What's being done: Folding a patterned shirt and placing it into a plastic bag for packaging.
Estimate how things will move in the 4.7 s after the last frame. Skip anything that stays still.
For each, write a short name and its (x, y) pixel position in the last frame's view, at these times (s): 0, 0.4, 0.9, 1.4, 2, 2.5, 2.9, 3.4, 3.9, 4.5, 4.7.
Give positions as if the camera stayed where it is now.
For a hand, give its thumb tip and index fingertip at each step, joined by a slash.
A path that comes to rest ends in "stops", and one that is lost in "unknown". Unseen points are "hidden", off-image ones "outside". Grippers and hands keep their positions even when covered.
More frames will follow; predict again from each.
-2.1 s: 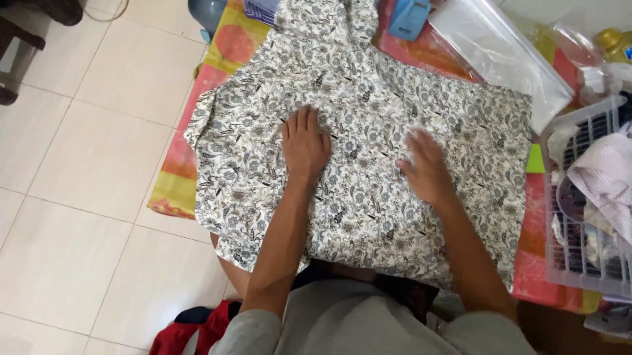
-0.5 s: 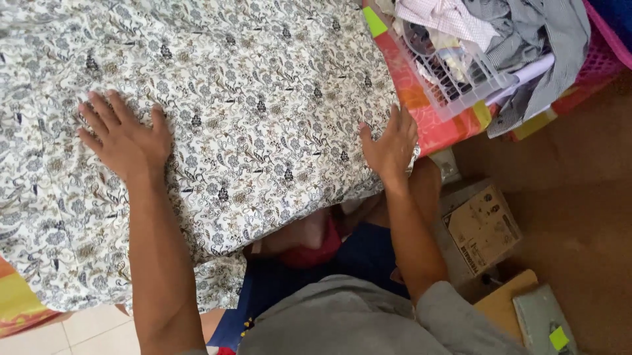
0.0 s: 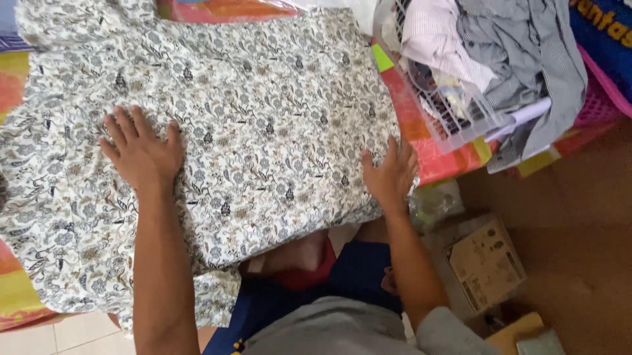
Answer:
white floral patterned shirt: (207, 138) (207, 138) (207, 138) (207, 131) (213, 130) (215, 130) (223, 128) (227, 126) (239, 123) (228, 129) (228, 129)
left hand: (172, 120)/(131, 105) (173, 117)/(131, 102) (171, 117)/(131, 103) (172, 118)/(130, 103) (174, 115)/(132, 102) (175, 116)/(133, 103) (178, 116)/(136, 103) (182, 116)/(137, 105) (183, 119)/(135, 107) (184, 116)/(140, 101) (233, 140)/(204, 107)
right hand: (364, 152)/(392, 135) (363, 151)/(392, 134) (364, 151)/(390, 136) (382, 133)/(401, 125) (401, 123)/(405, 112) (393, 113)/(401, 108) (407, 117)/(413, 103) (404, 137)/(408, 114) (423, 183)/(424, 142) (390, 162)/(396, 151) (312, 167)/(312, 132)

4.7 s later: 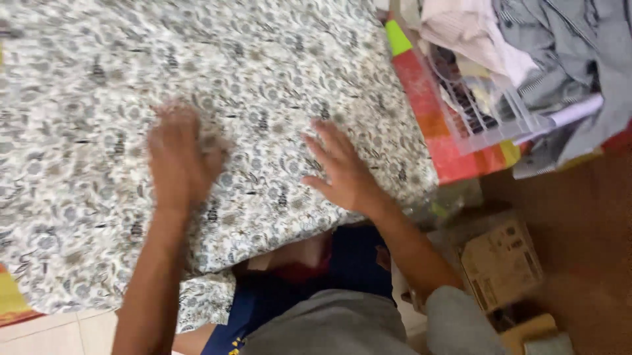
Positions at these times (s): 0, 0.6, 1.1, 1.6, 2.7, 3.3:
white floral patterned shirt: (212, 113) (212, 113) (212, 113) (210, 156) (230, 172) (196, 109)
left hand: (217, 141)/(184, 103) (109, 178)/(68, 153) (130, 209)/(96, 181) (43, 279)/(12, 273) outside outside
right hand: (304, 174)/(305, 134) (388, 122)/(400, 93) (353, 150)/(346, 118) (415, 146)/(418, 132) (453, 204)/(455, 189) (437, 89)/(419, 90)

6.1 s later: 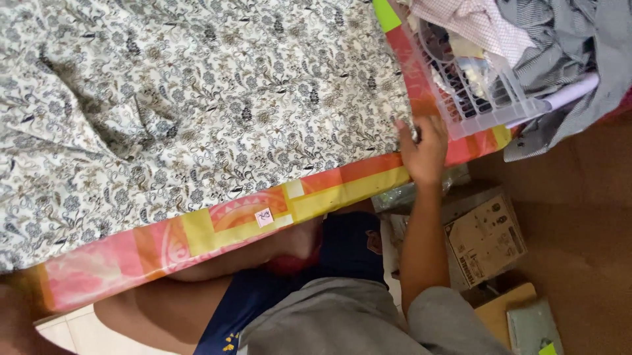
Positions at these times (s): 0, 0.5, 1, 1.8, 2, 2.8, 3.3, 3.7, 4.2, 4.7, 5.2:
white floral patterned shirt: (197, 99) (168, 113) (146, 133) (139, 137) (139, 137) (160, 130) (154, 132) (139, 136) (124, 149) (117, 135) (109, 123)
right hand: (399, 122)/(409, 130) (405, 129)/(422, 114) (412, 127)/(427, 115) (289, 165)/(283, 129) (329, 136)/(335, 101) (350, 85)/(351, 77) (366, 65)/(370, 57) (301, 80)/(303, 51) (44, 121)/(73, 85) (45, 41)/(12, 9) (38, 114)/outside

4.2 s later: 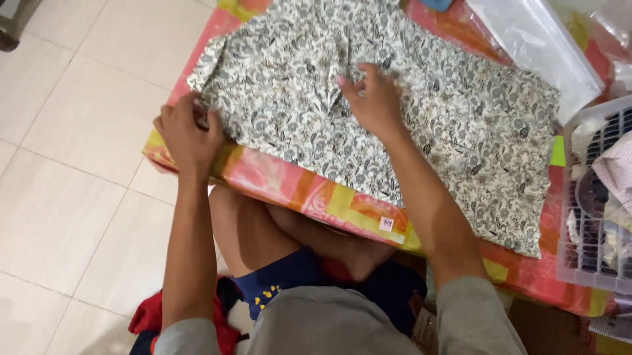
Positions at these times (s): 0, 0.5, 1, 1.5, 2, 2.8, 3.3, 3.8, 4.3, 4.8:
white floral patterned shirt: (370, 123) (365, 112) (374, 104) (375, 108) (374, 110) (385, 101) (374, 104) (375, 105) (389, 99) (389, 99)
left hand: (212, 111)/(201, 96) (204, 111)/(206, 98) (204, 114)/(204, 100) (292, 59)/(291, 42) (305, 47)/(309, 46) (245, 94)/(268, 77) (302, 82)/(295, 57) (329, 96)/(302, 63) (331, 112)/(309, 74) (320, 124)/(294, 83)
right hand: (339, 79)/(357, 68) (354, 36)/(357, 11) (335, 72)/(382, 16) (381, 84)/(386, 77) (371, 81)/(387, 68) (368, 118)/(354, 125) (379, 120)/(373, 91) (387, 100)/(373, 102) (399, 164)/(413, 132) (526, 187)/(558, 170)

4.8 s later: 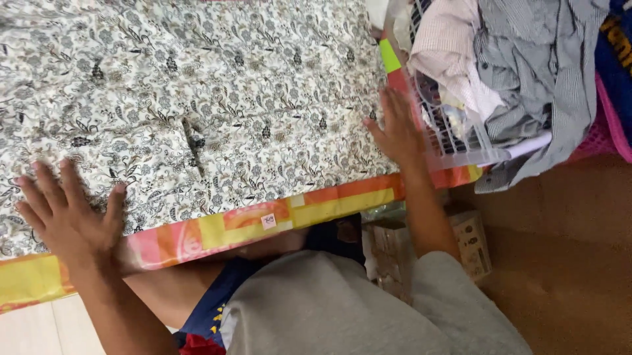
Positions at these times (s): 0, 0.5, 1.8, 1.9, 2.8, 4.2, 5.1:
white floral patterned shirt: (188, 104) (192, 115) (190, 106) (189, 105) (191, 115) (215, 110) (205, 158)
left hand: (122, 187)/(62, 159) (122, 189)/(68, 162) (122, 188)/(67, 163) (121, 188)/(67, 163) (115, 189)/(63, 161) outside (39, 189)/(30, 194)
right hand: (364, 117)/(383, 85) (363, 74)/(364, 58) (357, 65)/(371, 46) (353, 73)/(367, 48) (340, 18)/outside outside (362, 149)/(364, 145)

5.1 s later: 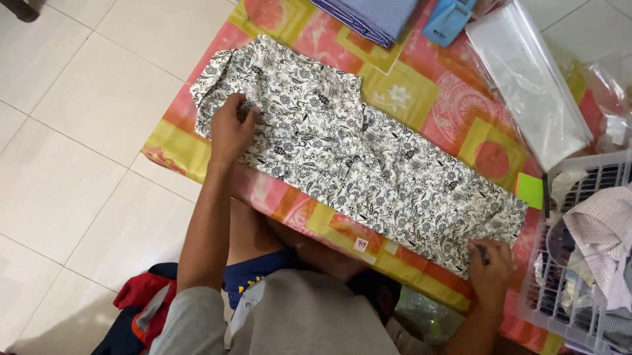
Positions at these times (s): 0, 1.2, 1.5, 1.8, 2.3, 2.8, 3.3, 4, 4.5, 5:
white floral patterned shirt: (355, 163) (350, 152) (354, 151) (349, 150) (366, 163) (358, 160) (355, 158) (358, 153) stops
left hand: (257, 107)/(249, 105) (236, 99)/(230, 97) (238, 100)/(233, 93) (238, 104)/(234, 91) (262, 87)/(247, 61) (239, 103)/(240, 81) (236, 115)/(237, 88) (316, 104)/(293, 66) (308, 86)/(279, 56) (319, 87)/(283, 54)
right hand: (469, 246)/(472, 244) (505, 230)/(515, 233) (519, 205)/(538, 203) (522, 200)/(538, 193) (372, 130)/(385, 116) (341, 154)/(338, 147) (343, 166)/(338, 149) (306, 134)/(322, 100) (384, 151)/(399, 127) (470, 200)/(491, 183)

